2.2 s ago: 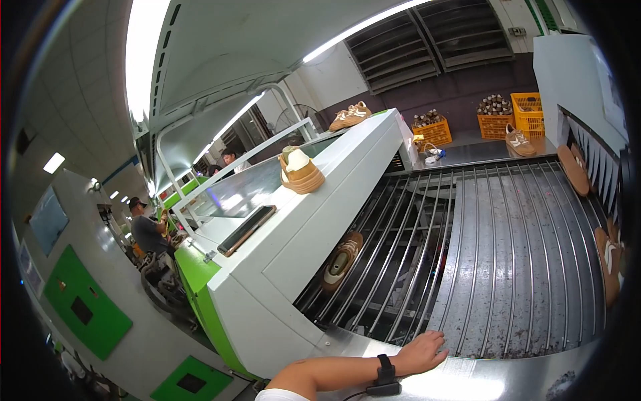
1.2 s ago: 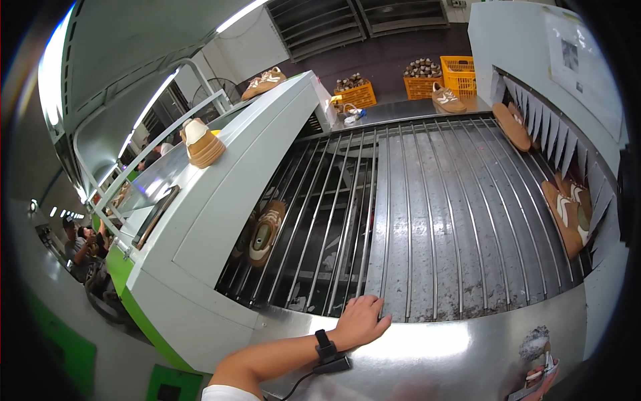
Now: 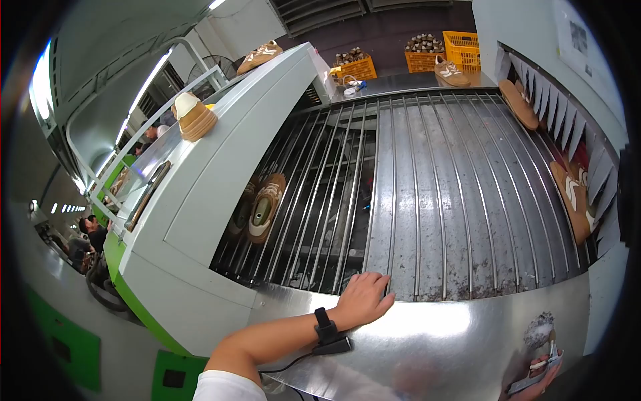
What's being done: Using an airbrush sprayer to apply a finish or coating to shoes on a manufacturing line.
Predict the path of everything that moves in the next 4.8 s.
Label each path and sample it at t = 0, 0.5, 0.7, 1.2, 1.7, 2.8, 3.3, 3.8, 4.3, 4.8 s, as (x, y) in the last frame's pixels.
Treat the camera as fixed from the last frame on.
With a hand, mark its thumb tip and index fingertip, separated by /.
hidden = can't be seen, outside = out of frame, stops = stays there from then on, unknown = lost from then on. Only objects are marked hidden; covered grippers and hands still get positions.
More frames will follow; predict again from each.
metal airbrush sprayer: (536, 371) (535, 368) (535, 369) (539, 365) stops

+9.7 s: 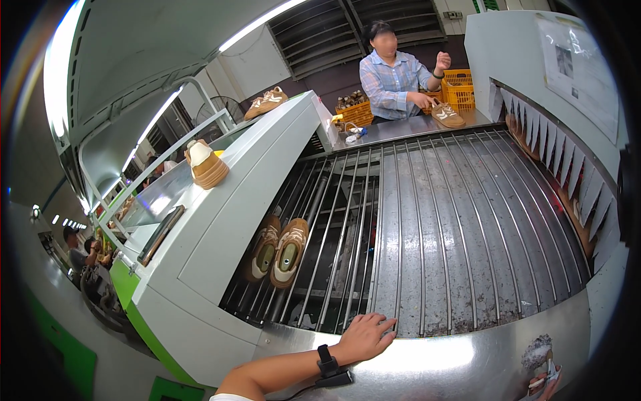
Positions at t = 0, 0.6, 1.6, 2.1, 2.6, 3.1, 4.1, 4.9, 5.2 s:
left hand: (392, 335)/(393, 319) (392, 335)/(384, 331) (392, 334)/(382, 333) (392, 334)/(382, 334) (392, 335)/(382, 335) (392, 335)/(384, 335) (392, 335)/(387, 332) stops

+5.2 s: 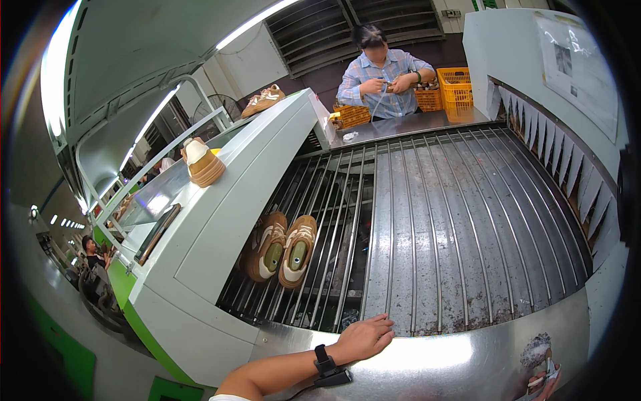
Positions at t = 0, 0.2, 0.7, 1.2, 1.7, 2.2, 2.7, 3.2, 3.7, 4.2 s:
tan sneaker with white stripes: (297, 251) (297, 251) (297, 251) (297, 251) (297, 251) (297, 251) (297, 251) (297, 251) (308, 242) (311, 254)
left hand: (391, 335)/(389, 330) (391, 336)/(390, 331) (392, 336)/(390, 331) (392, 337)/(391, 331) (395, 340)/(390, 323) (395, 339)/(389, 319) (394, 338)/(388, 318) (387, 326)/(380, 310) (314, 262)/(301, 246) (311, 258)/(300, 253)

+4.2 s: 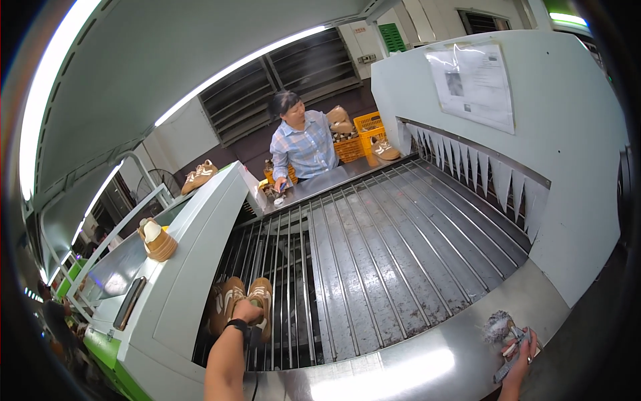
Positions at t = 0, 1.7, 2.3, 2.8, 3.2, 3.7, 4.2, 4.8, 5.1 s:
tan sneaker with white stripes: (260, 306) (265, 303) (398, 351) (402, 346) (397, 339) (400, 346) (402, 347) (418, 343) (414, 353)
metal airbrush sprayer: (514, 351) (514, 355) (512, 350) (449, 352) (441, 353) (447, 359) (461, 384) (524, 339) (477, 347)
left hand: (264, 312)/(253, 310) (262, 304)/(249, 299) (371, 376)/(370, 364) (392, 395)/(388, 368) (394, 387)/(392, 364) (395, 396)/(391, 367) (396, 393)/(388, 369) (396, 390)/(410, 373) (395, 396)/(405, 386)
right hand: (529, 339)/(528, 328) (531, 344)/(530, 332) (524, 344)/(523, 332) (453, 359)/(445, 348) (441, 360)/(438, 348) (446, 366)/(445, 354) (465, 392)/(460, 382) (530, 334)/(526, 329) (491, 338)/(477, 343)

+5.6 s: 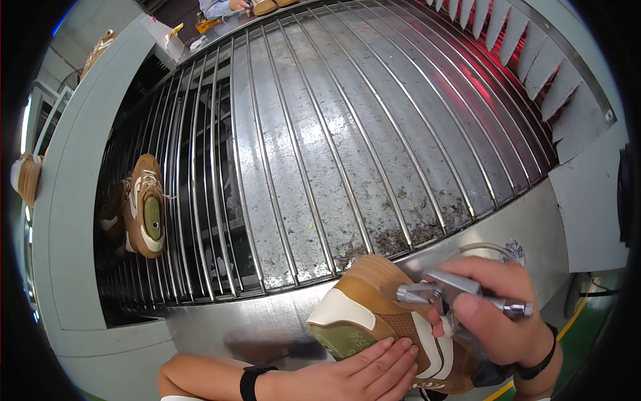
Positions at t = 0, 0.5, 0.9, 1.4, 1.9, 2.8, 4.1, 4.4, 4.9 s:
tan sneaker with white stripes: (391, 323) (396, 321) (397, 326) (392, 325) (410, 326) (422, 337) (415, 344) (417, 357) (416, 350)
metal airbrush sprayer: (456, 293) (425, 283) (480, 322) (486, 325) (503, 343) (527, 357) (478, 376) (517, 357) (523, 322)
left hand: (391, 384)/(405, 366) (391, 386)/(410, 366) (391, 387)/(409, 367) (386, 382)/(403, 366) (406, 380)/(425, 370) (389, 374)/(416, 361) outside/(389, 372) outside/(396, 384) (381, 385)/(395, 373)
right hand: (457, 301)/(431, 282) (405, 289)/(401, 272) (492, 330)/(467, 317) (481, 338)/(463, 314) (497, 356)/(484, 334) (530, 363)/(515, 345) (480, 387)/(474, 366) (528, 369)/(516, 343) (514, 334)/(526, 302)

